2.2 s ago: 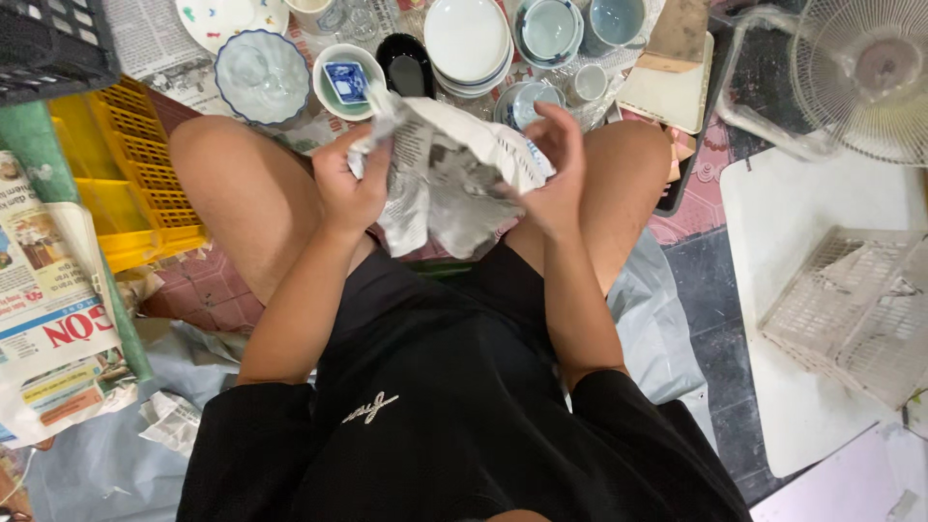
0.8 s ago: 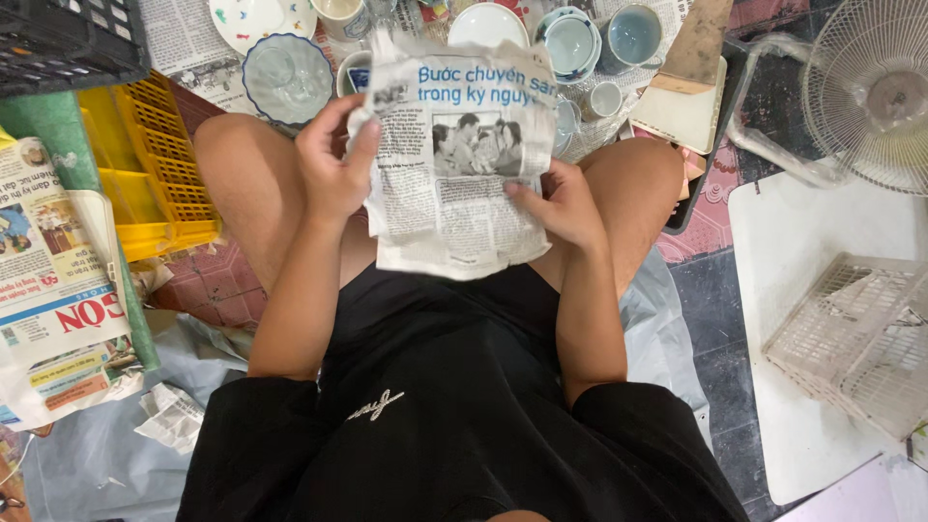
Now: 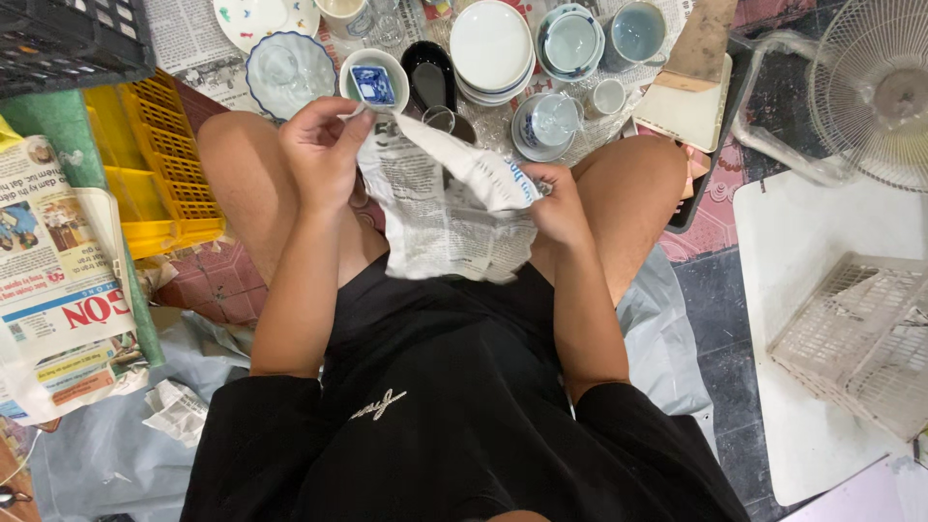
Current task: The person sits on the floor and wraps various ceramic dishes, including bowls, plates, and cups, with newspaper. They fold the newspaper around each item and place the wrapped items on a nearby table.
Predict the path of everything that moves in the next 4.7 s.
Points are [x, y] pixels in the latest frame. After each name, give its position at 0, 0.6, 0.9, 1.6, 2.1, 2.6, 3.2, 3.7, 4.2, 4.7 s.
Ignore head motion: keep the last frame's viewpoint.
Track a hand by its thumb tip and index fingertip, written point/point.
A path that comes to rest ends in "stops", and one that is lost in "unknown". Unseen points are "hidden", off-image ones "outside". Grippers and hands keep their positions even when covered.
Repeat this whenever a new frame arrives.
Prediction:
newspaper sheet with blue headline: [450, 196] [463, 163] [468, 197] [466, 185] [463, 169] [448, 228] [452, 188] [445, 180] [457, 207] [470, 216]
left hand: [371, 120]/[361, 104] [408, 137]/[405, 124] [387, 155]/[405, 143] [374, 157]/[396, 162] [369, 157]/[395, 135] [438, 212]/[442, 194] [424, 167]/[421, 152] [404, 143]/[404, 136] [435, 167]/[434, 159] [459, 189]/[458, 179]
right hand: [514, 188]/[505, 174] [544, 166]/[544, 136] [549, 156]/[544, 143] [557, 151]/[537, 139] [544, 150]/[592, 104] [504, 179]/[538, 118] [504, 179]/[510, 155] [517, 167]/[512, 162] [509, 173]/[508, 148] [518, 162]/[512, 160]

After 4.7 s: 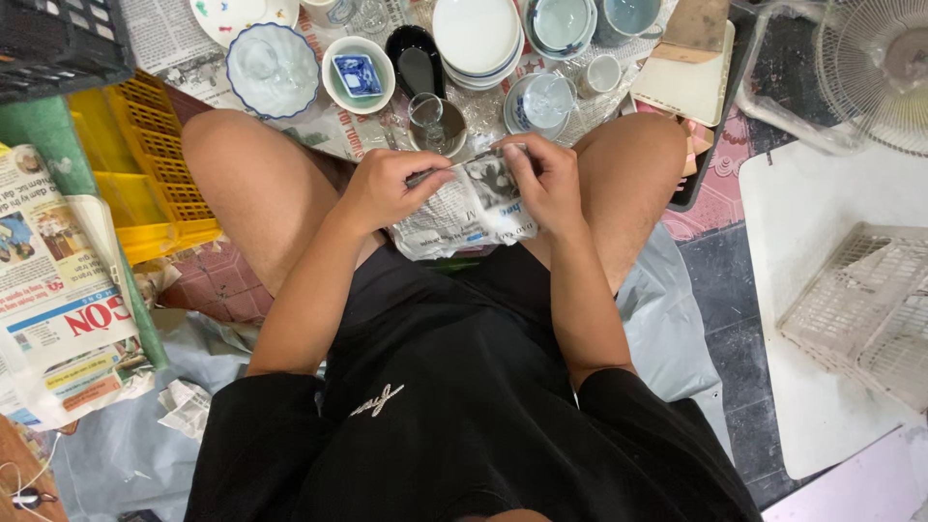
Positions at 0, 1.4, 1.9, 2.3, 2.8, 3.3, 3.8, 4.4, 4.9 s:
newspaper sheet with blue headline: [461, 206] [443, 201] [438, 173] [448, 139] [449, 173] [463, 174] [460, 180] [464, 173] [470, 200]
left hand: [449, 179]/[447, 168] [425, 167]/[418, 161] [403, 145]/[394, 136] [402, 126]/[395, 111] [407, 136]/[411, 136] [418, 155]/[424, 129] [398, 148]/[411, 157] [412, 156]/[420, 140] [448, 179]/[445, 168]
right hand: [509, 148]/[503, 146] [505, 151]/[508, 152] [519, 142]/[518, 132] [473, 176]/[477, 144] [490, 158]/[491, 144] [503, 147]/[501, 135] [511, 146]/[506, 147] [498, 150]/[520, 116] [508, 147]/[506, 142]

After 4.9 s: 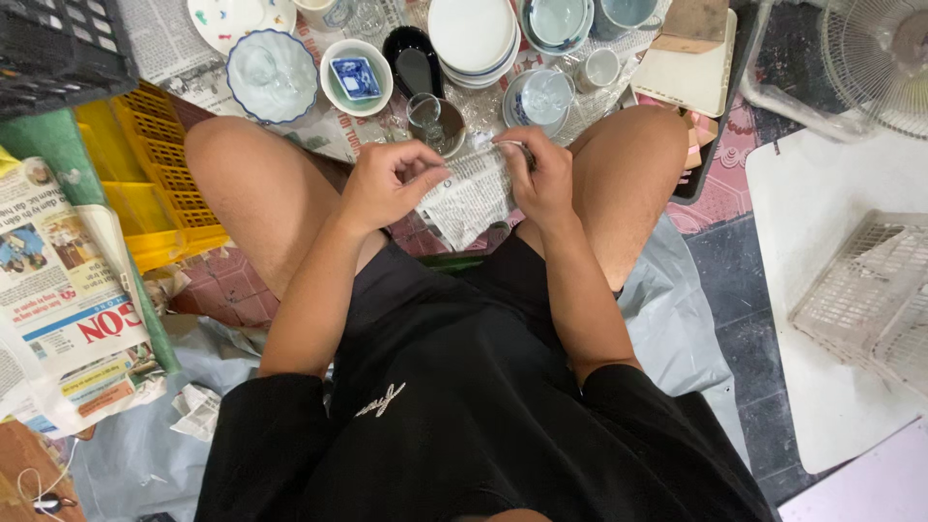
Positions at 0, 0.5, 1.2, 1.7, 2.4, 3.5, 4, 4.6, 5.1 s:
newspaper sheet with blue headline: [467, 199] [474, 202] [465, 215] [464, 175] [457, 147] [465, 174] [461, 158] [459, 196] [454, 148]
left hand: [445, 178]/[441, 167] [455, 200]/[449, 185] [465, 191]/[450, 194] [440, 163]/[432, 161] [425, 154]/[416, 148] [405, 166]/[423, 163] [429, 151]/[420, 137] [442, 184]/[446, 161] [430, 152]/[423, 138]
right hand: [504, 144]/[501, 139] [504, 154]/[498, 147] [484, 166]/[481, 150] [486, 156]/[497, 130] [479, 154]/[477, 135] [502, 147]/[491, 151] [492, 147]/[495, 115] [483, 154]/[481, 145] [468, 160]/[468, 153]

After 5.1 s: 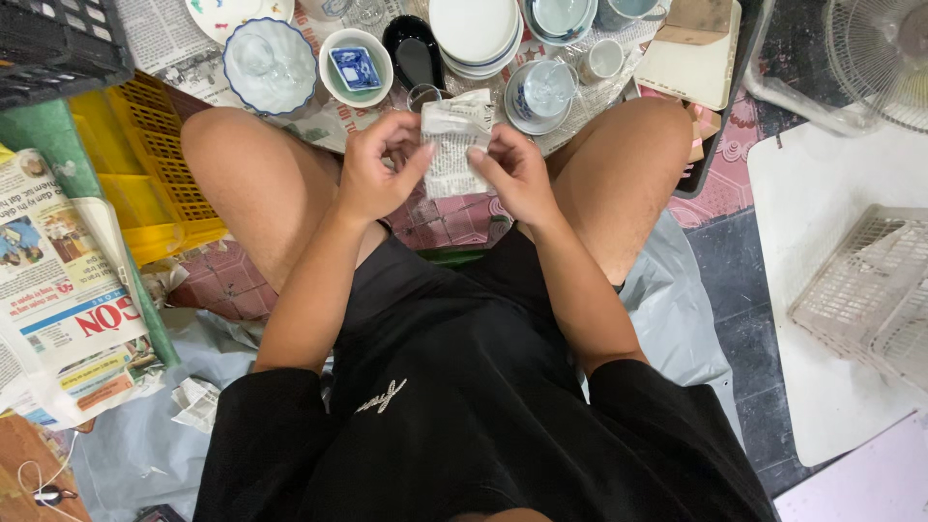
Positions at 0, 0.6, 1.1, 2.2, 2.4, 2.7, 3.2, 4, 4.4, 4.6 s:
newspaper sheet with blue headline: [457, 144] [466, 150] [464, 166] [453, 159] [455, 182] [461, 153] [462, 158] [456, 154] stops
left hand: [432, 147]/[426, 133] [438, 153]/[440, 136] [423, 161]/[440, 156] [442, 157]/[439, 138] [450, 172]/[452, 152] [455, 166]/[449, 144] [439, 163]/[457, 144] [437, 172]/[450, 138] [442, 153]/[444, 133] [445, 153]/[444, 139]
right hand: [471, 156]/[472, 149] [480, 153]/[484, 130] [486, 158]/[480, 157] [465, 169]/[471, 155] [466, 183]/[465, 174] [469, 161]/[475, 142] [477, 160]/[477, 142] [473, 161]/[474, 124] [468, 155]/[472, 125] [471, 153]/[470, 136]

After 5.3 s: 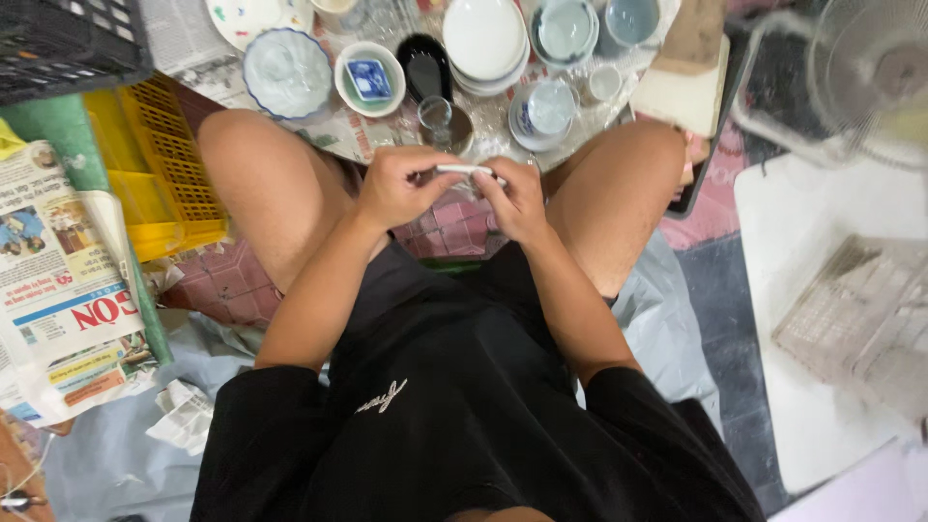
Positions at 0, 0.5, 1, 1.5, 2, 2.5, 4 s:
newspaper sheet with blue headline: [463, 170] [314, 137] outside hidden hidden hidden hidden
newspaper sheet with green patch: hidden outside outside outside outside outside [476, 177]
left hand: [459, 179]/[460, 164] [308, 151]/[296, 127] outside outside outside outside [458, 214]/[458, 189]
right hand: [478, 176]/[477, 182] [445, 217]/[431, 184] [403, 234]/[381, 209] [427, 200]/[406, 177] [443, 194]/[427, 170] [448, 189]/[433, 163] [491, 199]/[481, 171]

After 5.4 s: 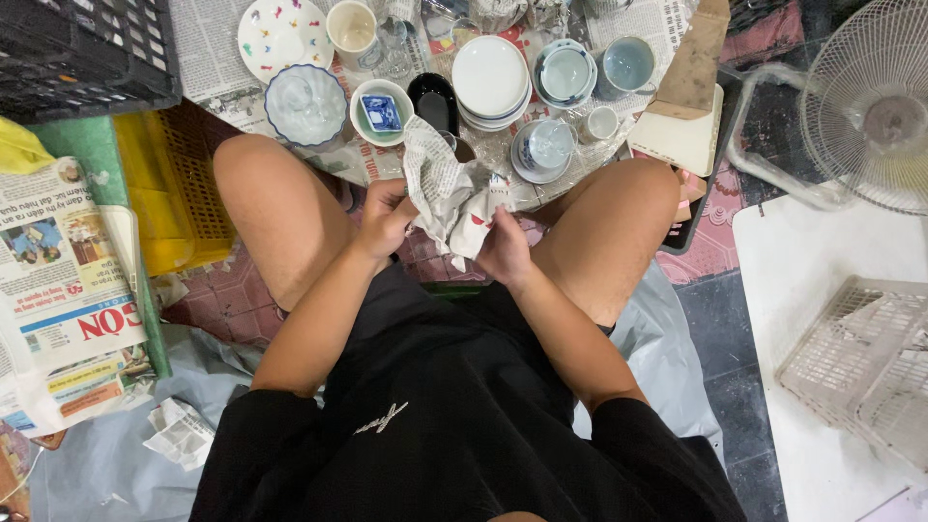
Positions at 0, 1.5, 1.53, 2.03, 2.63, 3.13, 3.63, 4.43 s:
newspaper sheet with green patch: [450, 196] [360, 224] [365, 224] [405, 297] [410, 262] [411, 256] [420, 252] [429, 247]
small clear stemmed glass: hidden [456, 202] [463, 204] outside [414, 26] [418, 57] [434, 43] [434, 43]
left hand: [423, 199]/[435, 199] [320, 190]/[341, 168] [325, 192]/[346, 171] [380, 213]/[397, 199] [389, 190]/[394, 197] [391, 189]/[395, 198] [399, 187]/[403, 193] [409, 189]/[411, 196]
right hand: [502, 203]/[472, 198] [471, 240]/[467, 208] [477, 233]/[473, 200] [422, 14]/outside [425, 26]/[416, 1] [412, 65]/[412, 23] outside [758, 478]/outside

